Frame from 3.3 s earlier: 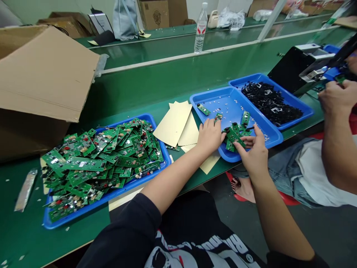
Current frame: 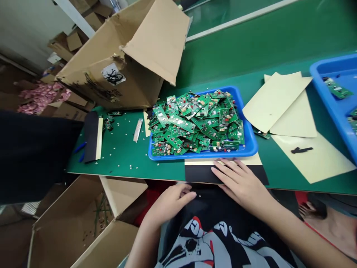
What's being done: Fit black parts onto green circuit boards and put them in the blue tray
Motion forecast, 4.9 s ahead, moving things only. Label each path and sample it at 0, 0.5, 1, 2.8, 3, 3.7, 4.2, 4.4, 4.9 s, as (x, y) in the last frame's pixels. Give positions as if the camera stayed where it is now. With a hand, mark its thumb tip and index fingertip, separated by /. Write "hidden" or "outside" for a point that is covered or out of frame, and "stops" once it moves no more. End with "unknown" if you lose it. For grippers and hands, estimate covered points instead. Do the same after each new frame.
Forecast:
thin black adhesive strip: hidden hidden (193, 181) hidden (325, 196) (262, 150) (246, 157) (243, 154) (241, 156)
green circuit board: hidden hidden hidden hidden hidden (240, 158) (229, 184) (236, 184) (234, 184)
left hand: (195, 193)/(194, 197) (195, 184)/(194, 184) (196, 183)/(197, 187) (215, 151)/(214, 147) (216, 149)/(218, 150) (234, 179)/(237, 171) (244, 174)/(243, 157) (244, 178)/(245, 155) (243, 179)/(244, 156)
right hand: (222, 180)/(210, 172) (208, 182)/(199, 176) (195, 178)/(194, 183) unknown

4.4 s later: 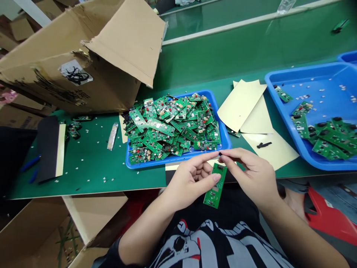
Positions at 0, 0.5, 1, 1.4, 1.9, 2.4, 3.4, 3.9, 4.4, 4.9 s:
thin black adhesive strip: (220, 155) (218, 157) (215, 160) (215, 161) (216, 160) (221, 158) (242, 161) (257, 162) (245, 156) (235, 161)
green circuit board: (215, 185) (214, 185) (211, 178) (215, 180) (209, 174) (211, 174) (218, 159) (208, 150) (212, 150) (217, 151)
left hand: (222, 178)/(222, 156) (221, 179)/(221, 156) (214, 168)/(211, 157) (213, 166)/(210, 161) (209, 162)/(208, 157) (211, 160)/(215, 156) (226, 167)/(221, 152) (212, 157)/(215, 141) (210, 156)/(225, 159) (213, 159)/(226, 159)
right hand: (224, 157)/(218, 156) (225, 156)/(210, 143) (225, 166)/(220, 170) (222, 172)/(216, 173) (222, 167)/(216, 170) (231, 165)/(226, 171) (230, 165)/(219, 161) unknown

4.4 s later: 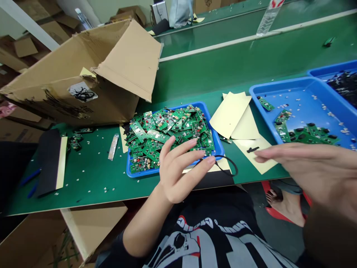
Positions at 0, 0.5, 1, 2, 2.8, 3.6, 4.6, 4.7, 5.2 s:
thin black adhesive strip: (230, 162) (223, 166) (220, 160) (215, 155) (217, 157) (220, 157) (220, 160) (218, 159) (215, 153)
green circuit board: (205, 157) (209, 158) (213, 158) (214, 160) (207, 172) (209, 158) hidden hidden (213, 153)
left hand: (204, 163)/(214, 165) (206, 164)/(215, 165) (217, 162)/(214, 155) (218, 165)/(216, 147) (209, 166)/(225, 172) (216, 164)/(221, 146) (214, 160)/(214, 156) (214, 161)/(214, 155) (214, 161)/(222, 142)
right hand: (304, 170)/(261, 150) (228, 167)/(225, 174) (225, 162)/(229, 170) (220, 158)/(218, 165) (227, 160)/(220, 164) (227, 169)/(217, 171) (224, 164)/(225, 168) (222, 162)/(223, 167) (219, 154)/(217, 160)

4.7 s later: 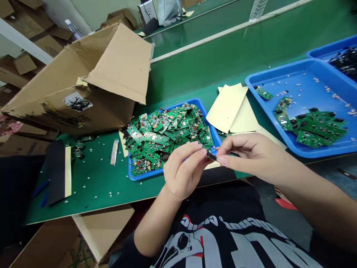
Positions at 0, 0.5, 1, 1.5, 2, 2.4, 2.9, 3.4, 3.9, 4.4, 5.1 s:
thin black adhesive strip: (213, 156) (210, 150) (212, 153) (246, 152) (277, 150) (301, 149) (262, 152) (226, 155) (221, 160) (222, 157) (225, 162)
green circuit board: hidden (207, 151) (226, 156) (243, 161) (301, 122) hidden hidden hidden hidden hidden hidden
green circuit board: hidden hidden hidden hidden hidden hidden hidden (210, 161) (217, 170) (219, 175) (215, 171)
left hand: (209, 158)/(207, 153) (209, 159)/(214, 139) (210, 154)/(215, 143) (245, 145)/(249, 141) (296, 119)/(305, 113) (298, 136)/(298, 133) (197, 152)/(196, 148) (204, 166)/(210, 163) (217, 172)/(215, 161) (226, 178)/(222, 157) (221, 164)/(217, 158)
right hand: (216, 159)/(218, 164) (214, 151)/(212, 157) (214, 151)/(215, 158) (276, 135)/(268, 136) (329, 156)/(323, 153) (305, 150)/(299, 145) (241, 158)/(235, 157) (222, 162)/(225, 153) (221, 166)/(217, 157) (226, 156)/(219, 156) (231, 165)/(226, 171)

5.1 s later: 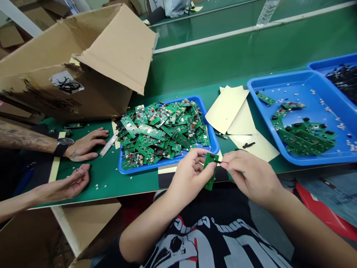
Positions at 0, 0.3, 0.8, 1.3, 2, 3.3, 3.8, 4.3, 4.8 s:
thin black adhesive strip: (221, 162) (250, 150) (251, 153) (251, 154) (220, 164) hidden (219, 166) (219, 169) (238, 169)
green circuit board: (210, 171) (214, 176) (216, 181) (215, 177) (216, 166) (211, 163) (209, 166) (219, 180) (214, 174)
left hand: (216, 164)/(213, 158) (219, 167)/(219, 155) (221, 167)/(219, 161) (219, 163)/(219, 159) (216, 166)/(221, 162) (224, 174)/(211, 156) (221, 178)/(202, 164) (218, 182)/(213, 178) (223, 184)/(212, 170)
right hand: (227, 166)/(221, 171) (225, 169)/(220, 174) (223, 170)/(219, 175) (225, 168)/(219, 175) (223, 169)/(217, 147) (228, 170)/(222, 173) (230, 186)/(218, 162) (223, 176)/(222, 178) (225, 172)/(230, 179)

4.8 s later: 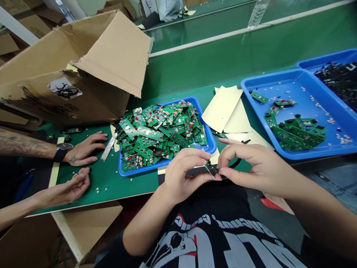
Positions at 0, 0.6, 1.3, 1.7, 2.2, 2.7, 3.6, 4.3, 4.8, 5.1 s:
thin black adhesive strip: (233, 165) (215, 165) (222, 163) (225, 163) (219, 151) (236, 158) (231, 158) hidden hidden hidden
green circuit board: (210, 170) (211, 168) (218, 168) (220, 163) hidden hidden (206, 158) (220, 160) (228, 161) (270, 136)
left hand: (220, 179)/(208, 167) (215, 177)/(223, 162) (217, 174)/(227, 172) (209, 164)/(219, 160) (205, 164)/(212, 161) (201, 162)/(207, 161) (209, 167)/(214, 147) (209, 159)/(212, 153) (225, 149)/(229, 148) (276, 125)/(275, 123)
right hand: (221, 169)/(226, 175) (219, 160)/(222, 167) (231, 168)/(213, 168) (226, 154)/(216, 162) (217, 163)/(218, 162) (213, 163)/(218, 168) (212, 156)/(210, 160) (214, 155)/(215, 164) (253, 145)/(249, 151) (298, 156)/(296, 159)

